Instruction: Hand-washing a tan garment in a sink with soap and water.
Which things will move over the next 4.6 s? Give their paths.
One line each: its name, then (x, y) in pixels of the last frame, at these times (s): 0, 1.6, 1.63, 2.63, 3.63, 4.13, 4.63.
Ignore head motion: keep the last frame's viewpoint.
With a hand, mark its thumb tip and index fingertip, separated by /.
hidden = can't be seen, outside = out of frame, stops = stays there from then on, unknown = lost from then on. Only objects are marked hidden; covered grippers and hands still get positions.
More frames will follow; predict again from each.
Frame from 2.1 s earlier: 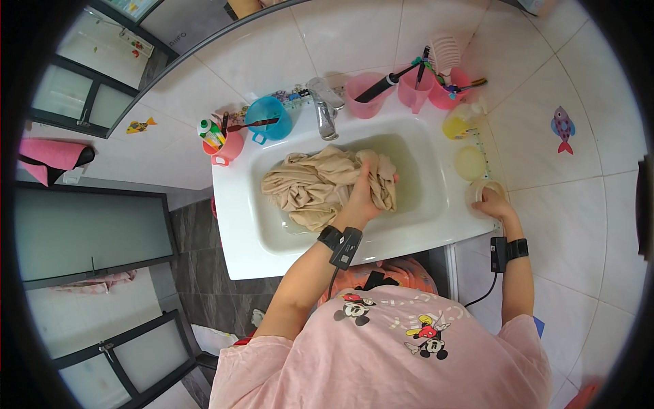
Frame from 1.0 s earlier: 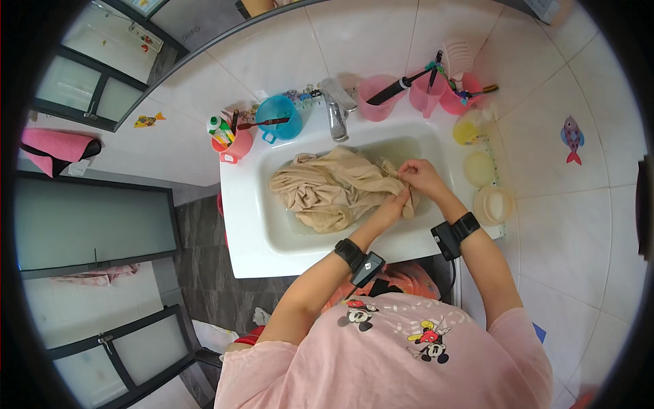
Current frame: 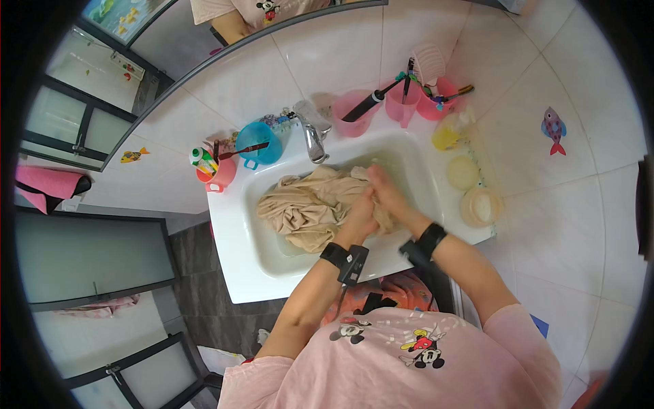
left hand: (371, 183)/(386, 180) (369, 180)/(380, 174) (370, 180)/(381, 174) (366, 183)/(384, 178) (376, 192)/(385, 181) (375, 185)/(372, 195) (351, 188)/(365, 183)
right hand: (369, 178)/(370, 173) (379, 181)/(378, 179) (378, 185)/(376, 184) (374, 172)/(377, 171) (379, 173)/(381, 176) (388, 209)/(391, 212) (348, 197)/(351, 181)

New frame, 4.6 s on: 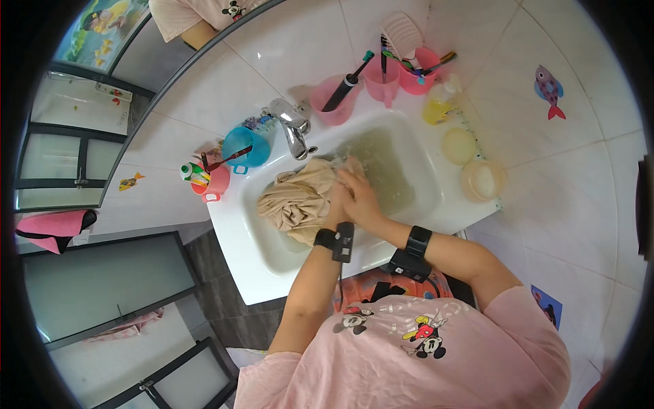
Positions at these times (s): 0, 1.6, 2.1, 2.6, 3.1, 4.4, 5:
left hand: (345, 176)/(358, 170) (367, 173)/(375, 169) (363, 170)/(373, 164) (362, 171)/(374, 167) (362, 170)/(373, 170) (353, 166)/(369, 161) (353, 171)/(363, 168)
right hand: (343, 186)/(344, 169) (364, 172)/(371, 165) (364, 153)/(364, 153) (375, 160)/(378, 150) (380, 184)/(374, 180) (354, 175)/(355, 170) (373, 159)/(371, 152)

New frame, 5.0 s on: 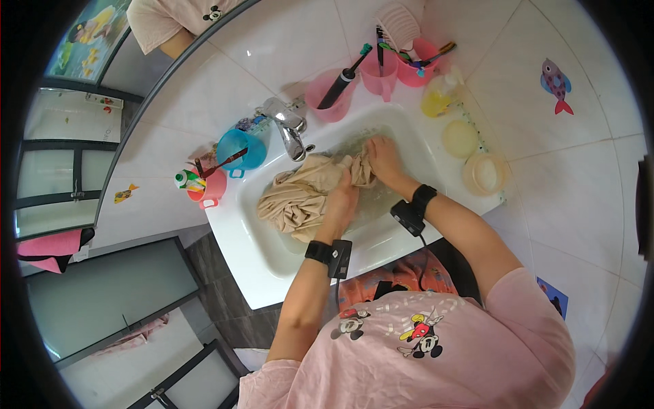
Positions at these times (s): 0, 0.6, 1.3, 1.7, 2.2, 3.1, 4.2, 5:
tan garment: (309, 193) (304, 196) (310, 195) (301, 197) (297, 198) (312, 193) (325, 194) (317, 197)
left hand: (347, 171)/(357, 167) (348, 165)/(359, 163) (357, 172)/(369, 166) (350, 175)/(362, 167) (344, 182)/(356, 171) (356, 164)/(370, 163) (279, 204)/(261, 204) (242, 201)/(244, 196)
right hand: (367, 156)/(365, 149) (371, 193)/(373, 194) (357, 159)/(365, 157) (348, 170)/(355, 163) (327, 206)/(331, 193) (375, 175)/(368, 181) (358, 184)/(358, 172) (404, 156)/(382, 138)

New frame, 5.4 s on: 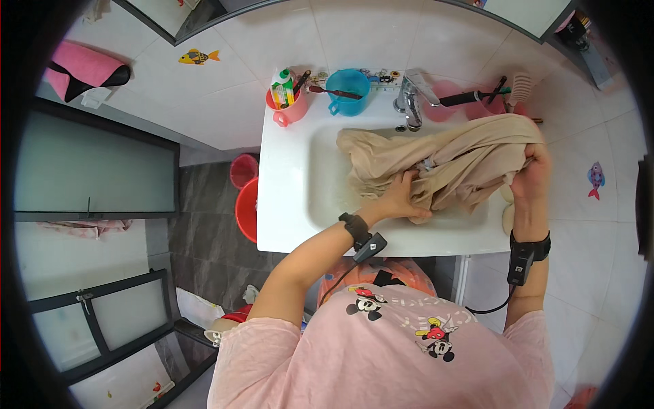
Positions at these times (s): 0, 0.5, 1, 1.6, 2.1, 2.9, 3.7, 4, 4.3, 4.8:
tan garment: (439, 164) (445, 158) (407, 173) (382, 181) (396, 185) (392, 179) (411, 183) (402, 162) (426, 126) (378, 160)
left hand: (424, 204)/(416, 176) (375, 158)/(378, 157) (378, 141)/(393, 140) (334, 146)/(339, 149) (397, 168)/(389, 156) (373, 143)/(376, 155) (415, 153)/(407, 135) (409, 106)/(409, 101) (436, 42)/(448, 49) (233, 115)/(243, 109)
right hand: (524, 151)/(514, 119) (526, 140)/(520, 127) (407, 208)/(413, 183) (415, 182)/(422, 185) (405, 149)/(401, 153) (400, 180)/(402, 175) (440, 139)/(442, 150) (427, 148)/(428, 131) (376, 198)/(389, 170) (460, 158)/(458, 151)

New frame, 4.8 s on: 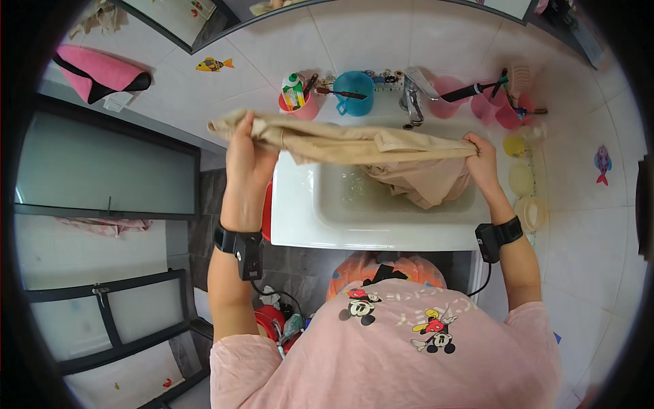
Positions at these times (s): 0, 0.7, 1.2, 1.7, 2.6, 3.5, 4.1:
tan garment: (380, 151) (385, 175) (380, 176) (380, 175) (388, 176) (391, 181) (403, 178)
left hand: (246, 112)/(255, 107) (306, 172)/(284, 154) (358, 185)/(351, 157) (360, 153)/(358, 163) (408, 195)/(403, 164) (401, 158)/(403, 161) (386, 161)/(401, 162)
right hand: (464, 150)/(462, 143) (506, 199)/(513, 191) (523, 220)/(529, 219) (477, 183)/(475, 174) (417, 187)/(416, 161) (409, 147)/(410, 150) (381, 168)/(391, 164)

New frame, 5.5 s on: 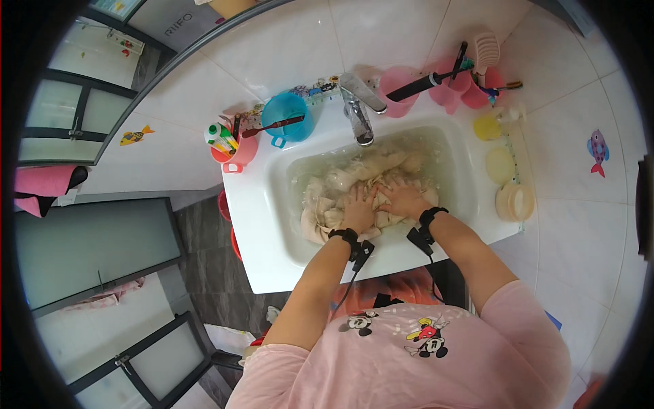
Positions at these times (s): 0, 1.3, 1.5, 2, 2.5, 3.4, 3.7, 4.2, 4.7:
tan garment: (363, 193) (374, 201) (366, 203) (367, 205) (378, 199) (361, 190) (361, 186) (379, 183) (366, 181)
left hand: (377, 207)/(375, 183) (352, 184)/(366, 185) (344, 187)/(359, 183) (348, 183)/(364, 181) (354, 183)/(352, 184) (368, 187)/(362, 173) (366, 169)/(394, 180) (371, 178)/(381, 172) (371, 179)/(369, 171)
right hand: (382, 207)/(380, 183) (349, 194)/(351, 185) (346, 188)/(349, 182) (355, 170)/(358, 167) (403, 152)/(405, 152) (399, 202)/(396, 177) (390, 189)/(392, 181) (400, 183)/(399, 171) (385, 204)/(380, 170)

